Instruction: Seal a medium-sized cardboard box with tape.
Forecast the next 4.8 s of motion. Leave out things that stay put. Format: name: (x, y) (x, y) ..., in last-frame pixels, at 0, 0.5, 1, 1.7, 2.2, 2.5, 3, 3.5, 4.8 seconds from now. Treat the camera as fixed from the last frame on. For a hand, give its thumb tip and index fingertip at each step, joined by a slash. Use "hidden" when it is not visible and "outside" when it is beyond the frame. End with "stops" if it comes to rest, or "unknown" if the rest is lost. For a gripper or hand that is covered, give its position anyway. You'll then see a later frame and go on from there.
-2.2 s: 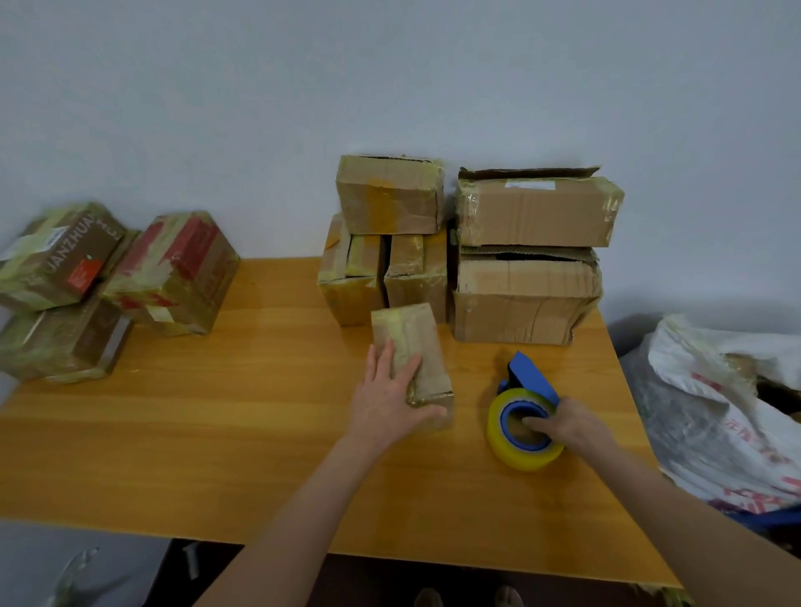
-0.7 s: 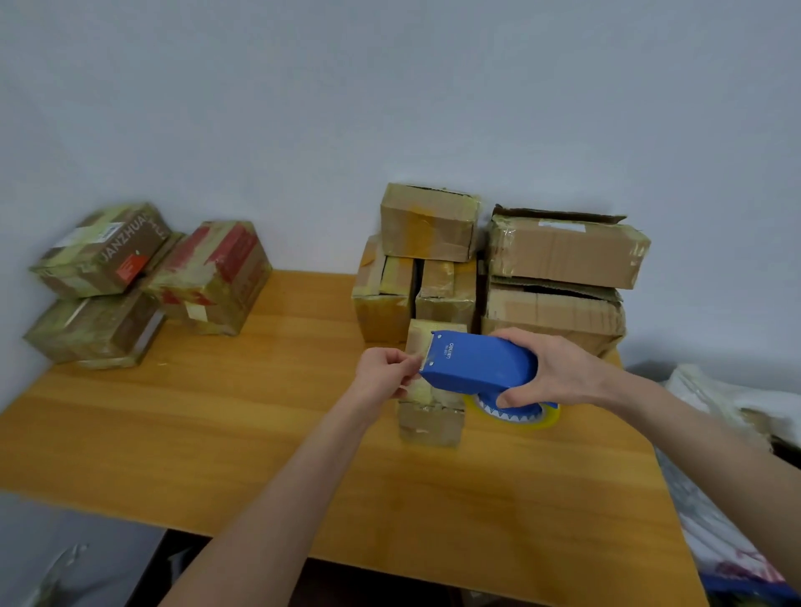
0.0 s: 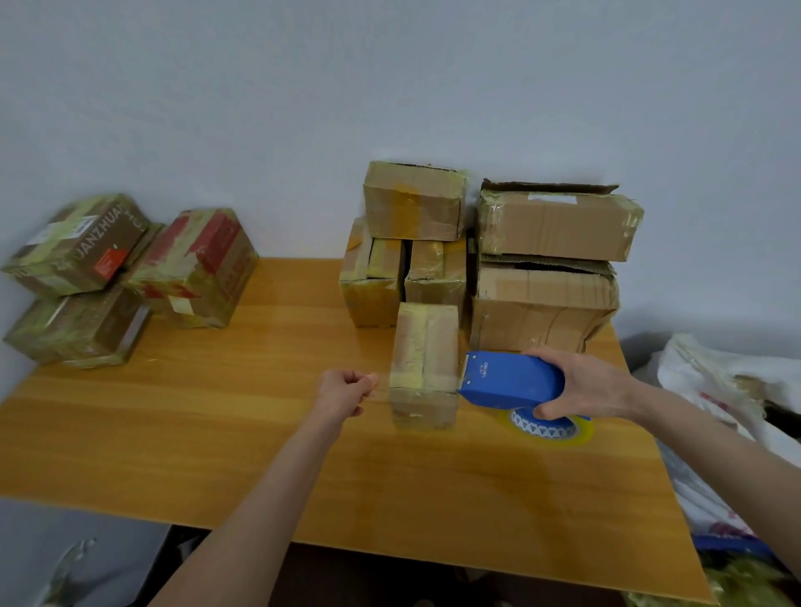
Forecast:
blue tape dispenser with yellow roll: (526, 393) (510, 401) (515, 402) (511, 408) (525, 410) (512, 415) (532, 408) stops
left hand: (374, 374)/(371, 388) (383, 377)/(376, 382) (447, 417)/(445, 364) (447, 412)/(446, 362) (451, 412)/(444, 364) (445, 397)/(443, 362) (413, 375)/(389, 356) (400, 390)/(391, 376) (385, 352)/(380, 351)
right hand: (531, 413)/(514, 363) (518, 422)/(500, 372) (521, 426)/(510, 376) (522, 425)/(503, 385) (514, 406)/(517, 389) (513, 389)/(517, 405) (430, 375)/(454, 378) (443, 393)/(458, 350) (440, 363)/(472, 334)

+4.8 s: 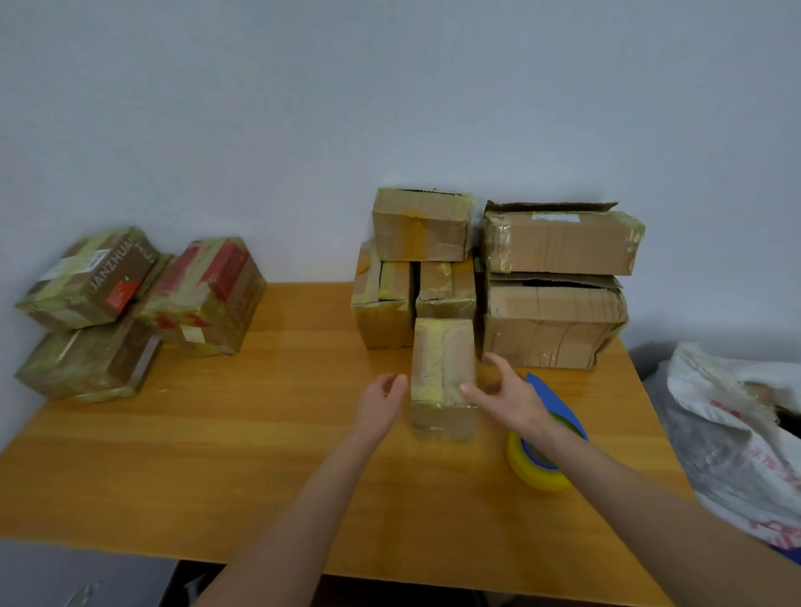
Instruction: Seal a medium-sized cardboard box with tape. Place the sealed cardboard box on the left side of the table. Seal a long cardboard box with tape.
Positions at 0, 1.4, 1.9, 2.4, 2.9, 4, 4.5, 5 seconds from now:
small cardboard box with yellow tape: (443, 374) (114, 211) (138, 258) stops
long cardboard box with orange tape patch: (423, 225) (423, 225) (423, 225) (423, 225) (431, 230) (419, 321) (444, 400) (452, 405)
left hand: (403, 373)/(397, 372) (62, 214)/(71, 214) (95, 242)/(97, 232) (228, 226)/(230, 212) (379, 218)/(359, 199) (388, 278)/(365, 282) (413, 404)/(394, 373) (444, 416)/(430, 395)
right hand: (460, 382)/(487, 352) (105, 217)/(131, 205) (108, 244)/(146, 241) (252, 226)/(274, 208) (434, 223)/(470, 204) (459, 311)/(477, 305) (483, 414)/(507, 376) (500, 395)/(503, 371)

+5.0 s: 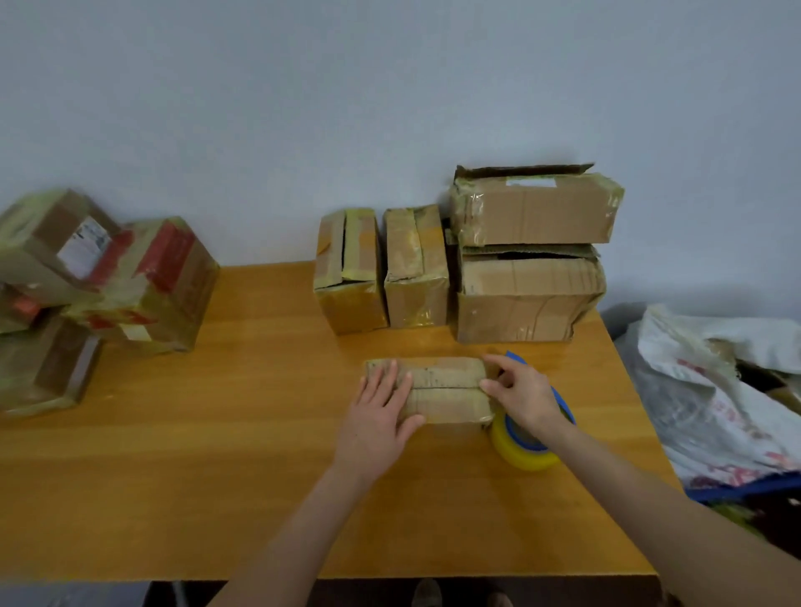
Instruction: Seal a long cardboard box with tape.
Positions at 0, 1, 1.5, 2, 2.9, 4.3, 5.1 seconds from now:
blue tape dispenser with yellow roll: (532, 423) (527, 413) (550, 406) (457, 350) (435, 358) (467, 367) (478, 376)
long cardboard box with orange tape patch: (429, 389) (437, 391) (435, 391) (440, 399) (428, 410) (434, 406) (439, 408)
left hand: (422, 406)/(405, 383) (427, 420)/(408, 369) (422, 416)/(399, 370) (423, 414)/(409, 373) (366, 357)/(370, 365) (399, 406)/(390, 361) (433, 419)/(417, 366)
right hand: (478, 379)/(481, 352) (530, 391)/(551, 381) (565, 420)/(568, 408) (463, 376)/(459, 327) (438, 382)/(431, 333) (461, 382)/(449, 328) (471, 392)/(462, 334)

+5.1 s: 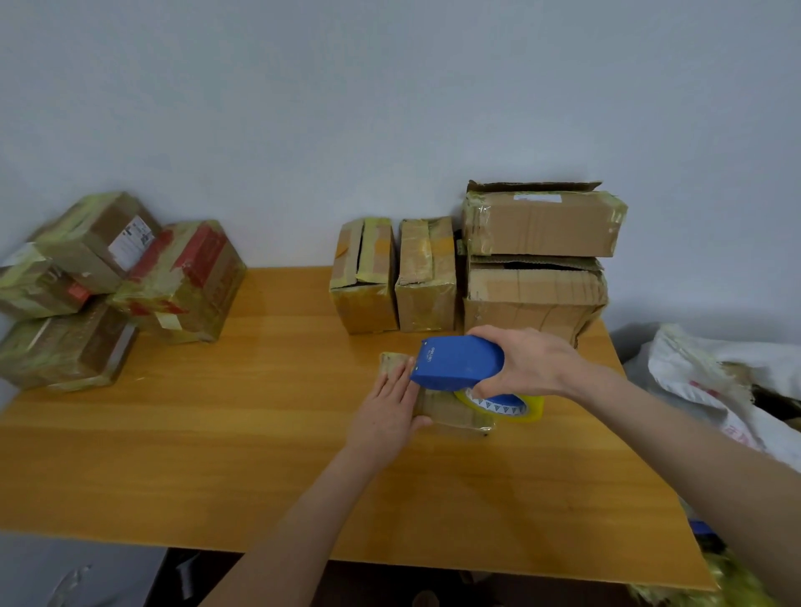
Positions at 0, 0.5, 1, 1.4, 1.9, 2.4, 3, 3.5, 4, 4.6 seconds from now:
blue tape dispenser with yellow roll: (476, 374) (525, 378) (516, 391) (536, 403) (534, 427) (549, 435) (549, 437) (543, 443) (559, 408) (551, 379)
long cardboard box with orange tape patch: (437, 400) (437, 390) (426, 391) (422, 393) (428, 393) (432, 391) (431, 387) (429, 385) (429, 371) (453, 375)
left hand: (432, 414)/(420, 363) (426, 414)/(417, 359) (446, 420)/(438, 366) (432, 422)/(434, 370) (485, 433)/(463, 374) (482, 429)/(470, 380) (479, 427)/(469, 379) (474, 427)/(468, 381) (470, 409)/(454, 358) (455, 416)/(477, 363)
right hand: (466, 386)/(462, 333) (525, 390)/(511, 346) (517, 408)/(502, 355) (547, 422)/(523, 370) (544, 450)/(526, 392) (568, 469)/(544, 403) (559, 462)/(545, 397) (540, 452)/(532, 422) (568, 424)/(549, 383) (569, 389)/(539, 352)

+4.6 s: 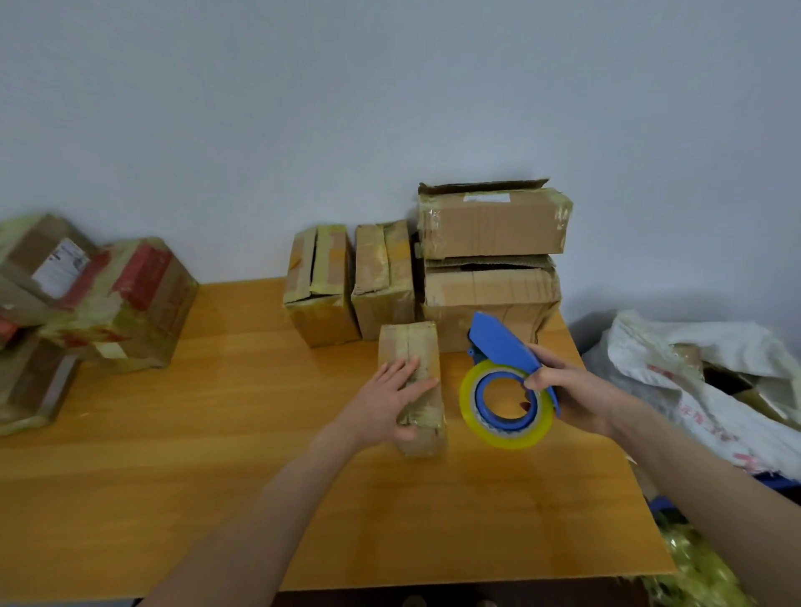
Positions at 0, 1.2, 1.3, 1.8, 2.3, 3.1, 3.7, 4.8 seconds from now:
blue tape dispenser with yellow roll: (507, 383) (498, 431) (502, 434) (497, 426) (485, 426) (472, 423) (508, 426) (493, 430)
long cardboard box with orange tape patch: (412, 386) (407, 389) (407, 389) (407, 389) (407, 389) (395, 377) stops
left hand: (417, 427)/(437, 371) (347, 396)/(348, 411) (355, 403)/(355, 418) (363, 413)/(365, 429) (331, 421)/(326, 414) (414, 421)/(410, 379) (403, 420)/(404, 383) (396, 417)/(404, 380)
right hand: (523, 393)/(496, 355) (519, 439)/(483, 376) (520, 445)/(488, 383) (516, 445)/(484, 386) (505, 447)/(475, 388) (480, 446)/(464, 384) (522, 449)/(492, 385) (478, 430)/(462, 390)

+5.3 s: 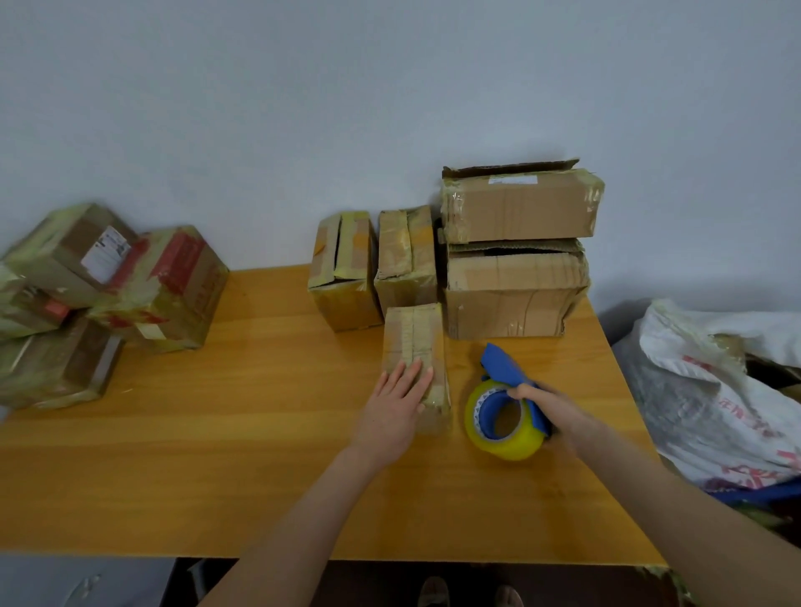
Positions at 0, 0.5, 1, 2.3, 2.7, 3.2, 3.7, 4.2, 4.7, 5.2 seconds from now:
blue tape dispenser with yellow roll: (507, 404) (515, 409) (515, 409) (515, 409) (515, 409) (513, 408) (496, 414) (479, 342) (465, 359) (439, 389)
long cardboard box with orange tape patch: (416, 364) (411, 367) (413, 366) (402, 368) (406, 387) (409, 372) (408, 373) (391, 389) stops
left hand: (420, 396)/(428, 359) (395, 388)/(387, 379) (394, 406)/(385, 391) (387, 380)/(409, 348) (408, 377)/(380, 342) (428, 417)/(425, 354) (426, 415)/(410, 347) (410, 303)/(433, 328) (397, 335)/(424, 354) (391, 367)/(394, 379)
right hand: (506, 392)/(511, 388) (429, 388)/(452, 361) (438, 405)/(447, 358) (453, 364)/(460, 336) (423, 388)/(437, 390) (527, 423)/(554, 421) (490, 411)/(508, 401) (522, 373)/(494, 317) (512, 381)/(484, 334) (488, 401)/(454, 346)

